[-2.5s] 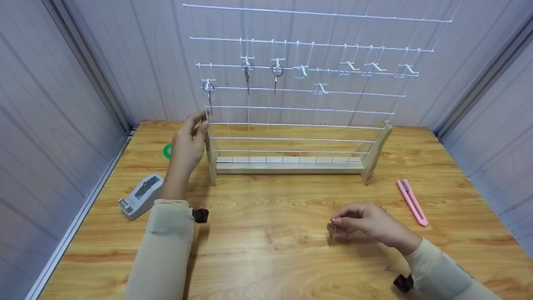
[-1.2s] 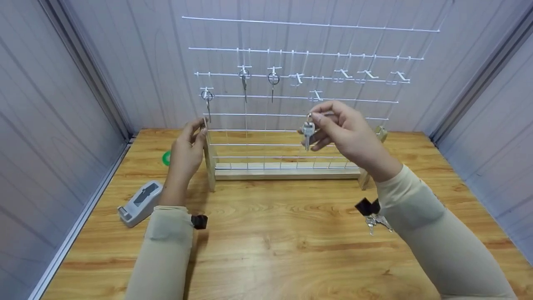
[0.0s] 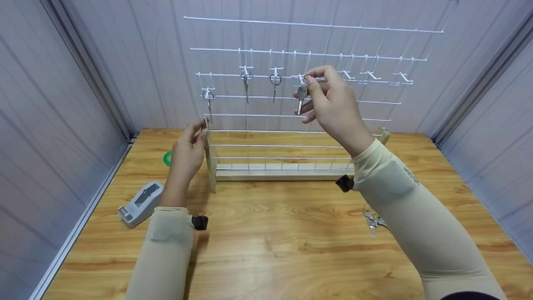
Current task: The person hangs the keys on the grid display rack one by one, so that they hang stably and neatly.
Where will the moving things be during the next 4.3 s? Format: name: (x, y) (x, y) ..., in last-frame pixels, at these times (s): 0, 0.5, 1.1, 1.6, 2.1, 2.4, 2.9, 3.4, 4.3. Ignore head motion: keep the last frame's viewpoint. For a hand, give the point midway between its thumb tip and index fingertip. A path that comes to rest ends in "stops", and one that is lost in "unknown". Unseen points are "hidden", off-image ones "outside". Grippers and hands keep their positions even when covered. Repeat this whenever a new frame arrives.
right hand: (301, 77) (300, 79) (300, 80) (302, 80) (317, 103) (337, 129) (357, 184) (367, 208) (362, 213)

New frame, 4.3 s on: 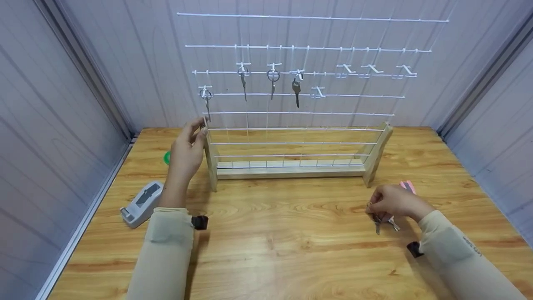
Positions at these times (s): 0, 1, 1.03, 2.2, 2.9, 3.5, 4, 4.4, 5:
brass key on ring: (377, 221) (375, 218) (374, 218) (357, 198) (341, 176) (328, 151) (323, 126) (325, 112) (320, 106)
right hand: (366, 209) (367, 205) (366, 204) (361, 192) (346, 166) (334, 140) (325, 113) (327, 99) (322, 93)

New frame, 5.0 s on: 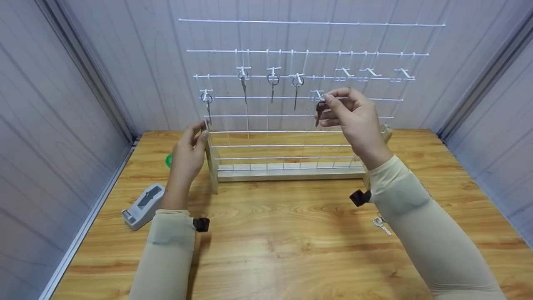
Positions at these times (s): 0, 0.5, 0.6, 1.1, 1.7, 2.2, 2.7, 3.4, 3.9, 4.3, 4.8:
right hand: (322, 96) (320, 94) (319, 94) (317, 98) (319, 109) (336, 135) (358, 178) (384, 206) (381, 214) stops

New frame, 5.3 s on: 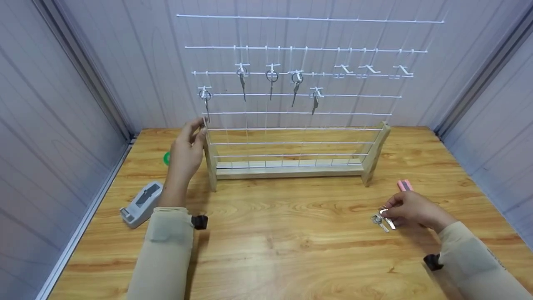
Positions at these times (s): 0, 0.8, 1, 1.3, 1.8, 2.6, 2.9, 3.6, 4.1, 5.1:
silver key on ring: (388, 217) (388, 213) (386, 208) (380, 201) (368, 199) (357, 199) (354, 196) (355, 181) (361, 131) (351, 89)
right hand: (380, 213) (380, 204) (380, 199) (374, 194) (360, 188) (348, 188) (346, 186) (349, 170) (354, 116) (353, 74)

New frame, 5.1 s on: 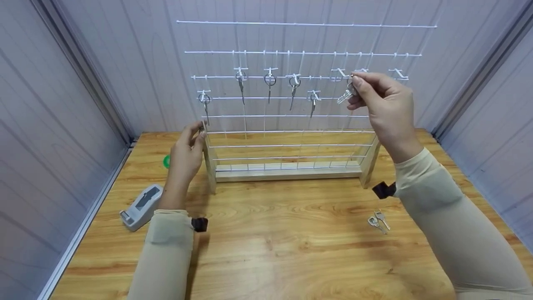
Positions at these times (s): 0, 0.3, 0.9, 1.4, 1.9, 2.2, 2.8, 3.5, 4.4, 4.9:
silver key on ring: (347, 92) (345, 88) (339, 86) stops
right hand: (349, 77) (347, 74) (340, 75) (335, 79) (339, 87) (343, 103) (350, 158) (372, 209) stops

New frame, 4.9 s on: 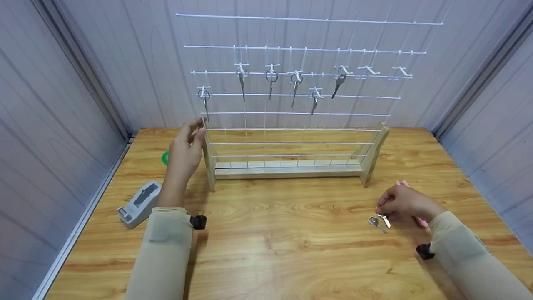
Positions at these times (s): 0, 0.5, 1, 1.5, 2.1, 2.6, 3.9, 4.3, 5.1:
silver key on ring: (385, 218) (382, 216) (375, 204) (366, 184) (363, 168) (366, 149) (380, 89) (374, 86) (361, 84)
right hand: (375, 210) (374, 208) (367, 194) (360, 174) (361, 157) (367, 136) (379, 72) (374, 70) (361, 81)

